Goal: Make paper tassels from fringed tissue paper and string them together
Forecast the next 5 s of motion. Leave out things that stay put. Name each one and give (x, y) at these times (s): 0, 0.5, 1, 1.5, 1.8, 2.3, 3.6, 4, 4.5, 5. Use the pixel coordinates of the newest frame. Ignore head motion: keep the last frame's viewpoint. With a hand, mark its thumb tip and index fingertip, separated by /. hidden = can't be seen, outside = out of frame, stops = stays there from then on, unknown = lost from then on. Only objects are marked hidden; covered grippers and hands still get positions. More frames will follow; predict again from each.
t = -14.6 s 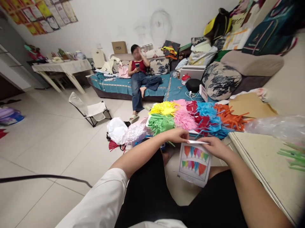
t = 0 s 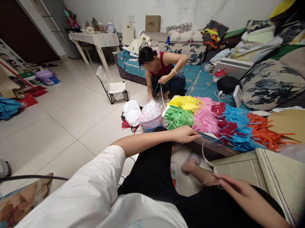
white string: (204, 155) (203, 153) (199, 159) (202, 162) (201, 159) (206, 151) (206, 161) (215, 158) (212, 156) (205, 153)
left hand: (203, 138)/(192, 142) (207, 153)/(197, 155) (201, 158)/(195, 158) (194, 156)/(190, 155) (200, 156)/(199, 156) (217, 136)/(191, 140) (227, 159)/(197, 157) (232, 165)/(203, 160) (227, 159)/(200, 156) (217, 140)/(203, 144)
right hand: (224, 179)/(221, 177) (196, 151)/(200, 163) (198, 159)/(199, 170) (202, 166)/(210, 177) (198, 162)/(196, 153) (207, 165)/(213, 171) (209, 174)/(207, 175) (215, 155)/(209, 163) (203, 160)/(198, 147) (201, 168)/(198, 162)

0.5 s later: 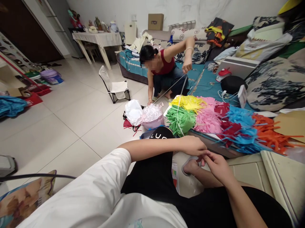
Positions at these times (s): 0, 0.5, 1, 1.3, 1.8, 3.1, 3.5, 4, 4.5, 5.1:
white string: (205, 154) (201, 160) (204, 163) (203, 160) (208, 152) (208, 162) (218, 160) (214, 158) (207, 154) (210, 151)
left hand: (209, 155)/(199, 156) (203, 159)/(196, 159) (196, 157)/(192, 156) (202, 157)/(201, 157) (220, 137)/(193, 141) (230, 162)/(198, 159) (236, 168)/(205, 162) (231, 161)/(202, 157) (220, 142)/(205, 145) (216, 139)/(218, 144)
right hand: (198, 152)/(202, 165) (200, 160)/(201, 172) (204, 167)/(212, 179) (200, 163)/(198, 154) (209, 166)/(215, 173) (211, 176)/(209, 177) (217, 157)/(212, 164) (205, 161)/(200, 148) (203, 169)/(200, 163) (214, 163)/(205, 153)

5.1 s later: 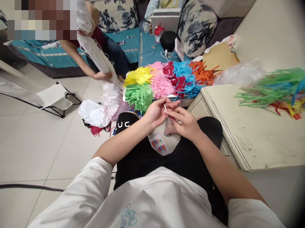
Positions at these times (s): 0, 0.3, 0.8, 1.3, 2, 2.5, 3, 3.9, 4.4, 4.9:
white string: (166, 110) (167, 115) (168, 118) (179, 111) (180, 112) (182, 113) (192, 113) (189, 113) (177, 94) (175, 100)
orange paper tassel: hidden hidden hidden hidden hidden hidden hidden hidden (197, 101) (166, 122)
left hand: (166, 97)/(167, 101) (167, 102)/(170, 104) (168, 107)/(171, 108) (173, 105)/(167, 114) (179, 115)/(174, 122) (182, 120)/(175, 126) (192, 118)/(180, 121) (186, 116)/(176, 122) (176, 99)/(174, 106) (172, 101)/(172, 107)
right hand: (171, 117)/(163, 113) (172, 116)/(166, 117) (174, 120)/(166, 120) (183, 105)/(185, 108) (185, 107)/(189, 106) (202, 107)/(202, 106) (297, 122)/(299, 125) unknown

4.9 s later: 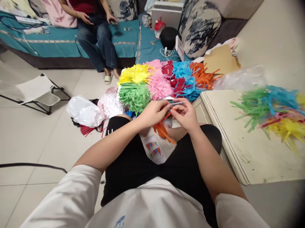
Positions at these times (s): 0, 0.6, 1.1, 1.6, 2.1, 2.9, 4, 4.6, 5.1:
white string: (173, 104) (169, 109) (171, 110) (172, 112) (186, 112) (187, 101) (174, 105) (175, 104) (174, 106)
orange paper tassel: (163, 129) (158, 129) (157, 131) (161, 133) (161, 136) (164, 122) stops
left hand: (170, 106)/(169, 112) (171, 114)/(166, 114) (177, 120)/(171, 119) (178, 120)/(170, 122) (178, 122)/(172, 123) (181, 111)/(174, 105) (179, 113)/(168, 109) (175, 105)/(167, 105) (177, 108)/(168, 108)
right hand: (168, 110)/(173, 102) (166, 109)/(171, 109) (176, 106)/(173, 110) (184, 108)/(177, 103) (175, 117)/(173, 116) (182, 103)/(179, 107) (171, 105)/(173, 111) (173, 104)/(175, 111) (171, 107)/(175, 113)

